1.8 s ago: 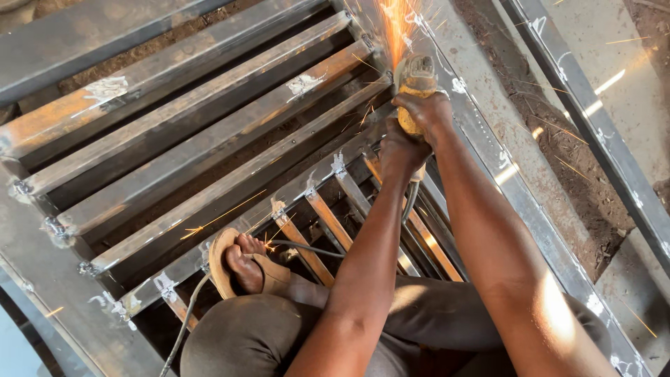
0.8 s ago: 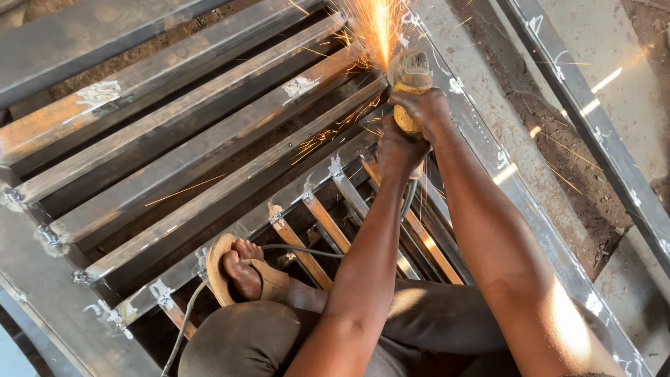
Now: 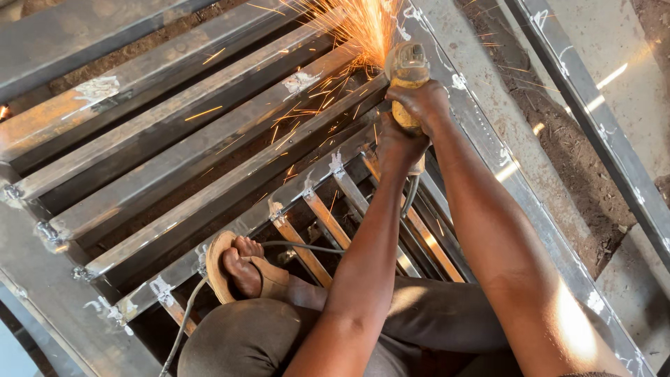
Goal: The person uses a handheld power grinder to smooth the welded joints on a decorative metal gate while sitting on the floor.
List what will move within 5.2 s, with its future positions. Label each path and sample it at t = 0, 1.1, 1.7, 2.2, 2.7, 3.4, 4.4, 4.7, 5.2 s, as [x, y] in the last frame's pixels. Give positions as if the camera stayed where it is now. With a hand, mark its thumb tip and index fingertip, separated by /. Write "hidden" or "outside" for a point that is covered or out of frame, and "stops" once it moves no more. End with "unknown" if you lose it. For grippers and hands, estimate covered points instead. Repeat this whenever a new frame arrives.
yellow corded angle grinder: [408, 88] [412, 89] [410, 91] [418, 95] [420, 100] [269, 78] [119, 223] [99, 238] [49, 255]
left hand: [435, 131]/[394, 116] [438, 133]/[397, 114] [441, 133]/[399, 117] [444, 138]/[406, 119] [441, 148]/[403, 132] [326, 141]/[266, 133] [195, 211]/[181, 211] [162, 222]/[133, 233] [108, 252]/[72, 271]
right hand: [391, 95]/[403, 93] [395, 97]/[409, 94] [393, 104]/[415, 95] [397, 107]/[421, 102] [399, 111]/[418, 108] [248, 97]/[264, 64] [138, 257]/[123, 205] [119, 266]/[87, 212] [83, 274]/[55, 218]

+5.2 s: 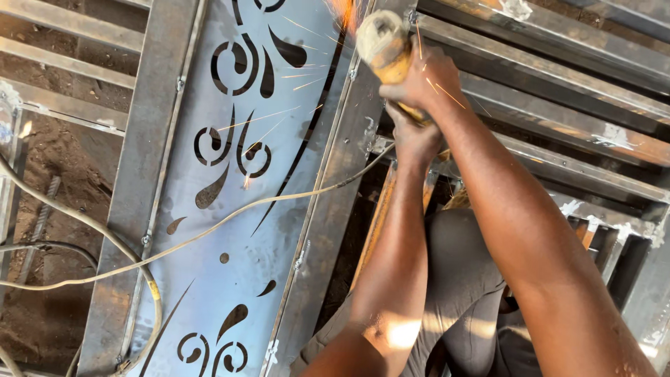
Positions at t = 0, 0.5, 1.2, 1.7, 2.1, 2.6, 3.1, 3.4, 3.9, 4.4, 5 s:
yellow corded angle grinder: [396, 69] [384, 75] [433, 100] [438, 110] [440, 110] [436, 108] [436, 115] [441, 113] [447, 117] [437, 116] [454, 112]
left hand: [449, 108]/[389, 90] [446, 106]/[393, 93] [482, 138]/[453, 123] [482, 150]/[473, 144] [481, 151]/[472, 142] [475, 151]/[465, 144] [480, 151]/[470, 147] [482, 153]/[471, 150] [490, 150]/[493, 145] [491, 141]/[490, 147] [495, 148]/[486, 146]
right hand: [383, 96]/[410, 50] [377, 103]/[403, 42] [422, 128]/[444, 74] [425, 139]/[459, 81] [427, 140]/[461, 81] [422, 140]/[451, 84] [424, 143]/[453, 85] [427, 144]/[456, 87] [437, 147]/[444, 100] [436, 143]/[446, 105] [443, 139]/[458, 101]

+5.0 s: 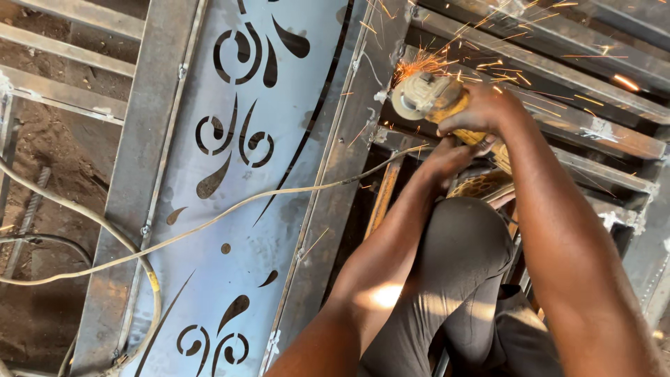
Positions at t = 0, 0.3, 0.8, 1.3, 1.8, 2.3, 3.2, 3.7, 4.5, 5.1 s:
yellow corded angle grinder: [449, 107] [454, 80] [437, 80] [431, 78] [430, 80] [433, 83] [427, 85] [418, 75] [427, 81] [429, 80]
left hand: [489, 140]/[479, 140] [490, 139]/[457, 109] [476, 124]/[416, 92] [468, 123]/[418, 99] [460, 129]/[412, 98] [459, 132]/[415, 99] [457, 130]/[414, 94] [452, 123]/[409, 94] [455, 128]/[416, 98] [459, 128]/[414, 96]
right hand: [440, 132]/[452, 97] [432, 102]/[459, 78] [416, 90]/[436, 84] [410, 89]/[434, 83] [400, 93]/[424, 79] [408, 96]/[419, 83] [405, 93]/[419, 75] [402, 90]/[419, 79] [408, 92]/[425, 82] [409, 92]/[420, 80]

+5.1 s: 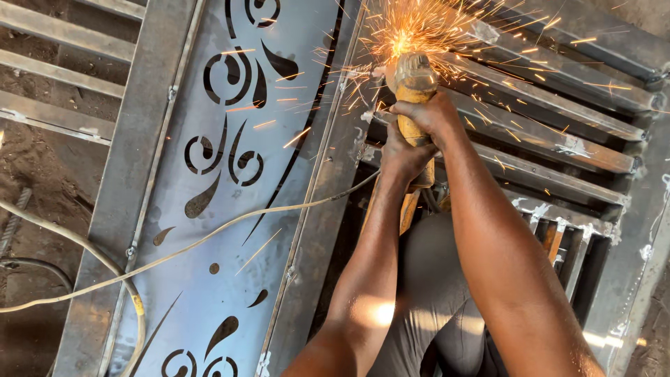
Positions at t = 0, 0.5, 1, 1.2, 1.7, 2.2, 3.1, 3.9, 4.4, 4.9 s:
yellow corded angle grinder: [415, 99] [412, 104] [404, 108] [412, 103] [412, 103] [401, 95] [411, 64] [416, 58] [426, 56] [419, 54]
left hand: [445, 145]/[401, 115] [435, 151]/[404, 122] [432, 151]/[399, 127] [437, 151]/[402, 123] [438, 149]/[402, 117] [429, 139]/[401, 112] [429, 115]/[384, 76] [438, 102]/[395, 71] [445, 105]/[405, 72] [444, 99]/[401, 74]
right hand: [397, 111]/[407, 99] [390, 116]/[409, 103] [385, 118]/[406, 109] [389, 115]/[410, 109] [393, 112]/[411, 97] [385, 107]/[406, 101] [388, 71]/[397, 62] [395, 65]/[408, 56] [404, 65]/[417, 56] [399, 67]/[414, 57]

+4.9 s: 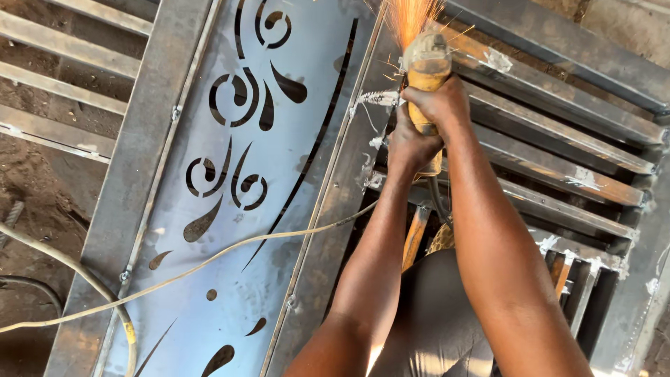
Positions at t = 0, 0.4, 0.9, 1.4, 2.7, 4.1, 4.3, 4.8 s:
left hand: [452, 132]/[409, 102] [459, 131]/[416, 103] [458, 134]/[412, 104] [459, 137]/[412, 105] [452, 137]/[413, 112] [449, 141]/[406, 107] [442, 137]/[403, 109] [438, 143]/[394, 109]

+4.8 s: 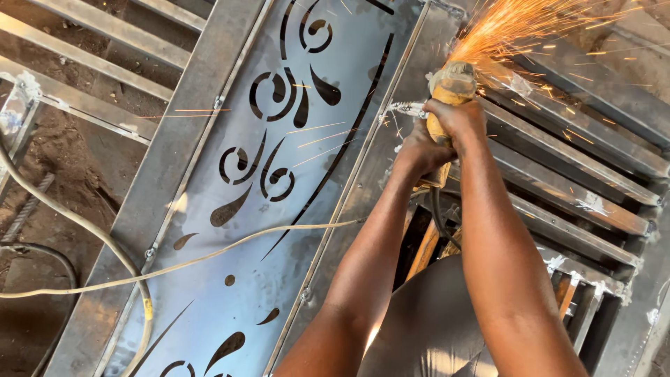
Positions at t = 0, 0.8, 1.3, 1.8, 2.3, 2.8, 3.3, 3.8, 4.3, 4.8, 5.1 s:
yellow corded angle grinder: [448, 101] [463, 105] [470, 69] [471, 67] [474, 69] [475, 67] [466, 67] [477, 65] [476, 52] [472, 59] [463, 62]
left hand: [462, 154]/[419, 119] [481, 156]/[435, 125] [485, 118]/[449, 98] [492, 115]/[455, 98] [503, 109]/[460, 93] [509, 110]/[463, 92] [502, 109]/[458, 96] [506, 103]/[464, 92] [506, 90]/[465, 79] [506, 98]/[466, 84] [501, 102]/[459, 92]
right hand: [427, 107]/[441, 103] [442, 112]/[458, 108] [448, 75]/[474, 69] [449, 74]/[474, 67] [456, 80]/[490, 56] [455, 81]/[483, 58] [448, 80]/[476, 61] [458, 70]/[496, 46] [454, 65]/[495, 46] [454, 73]/[494, 49] [448, 74]/[483, 52]

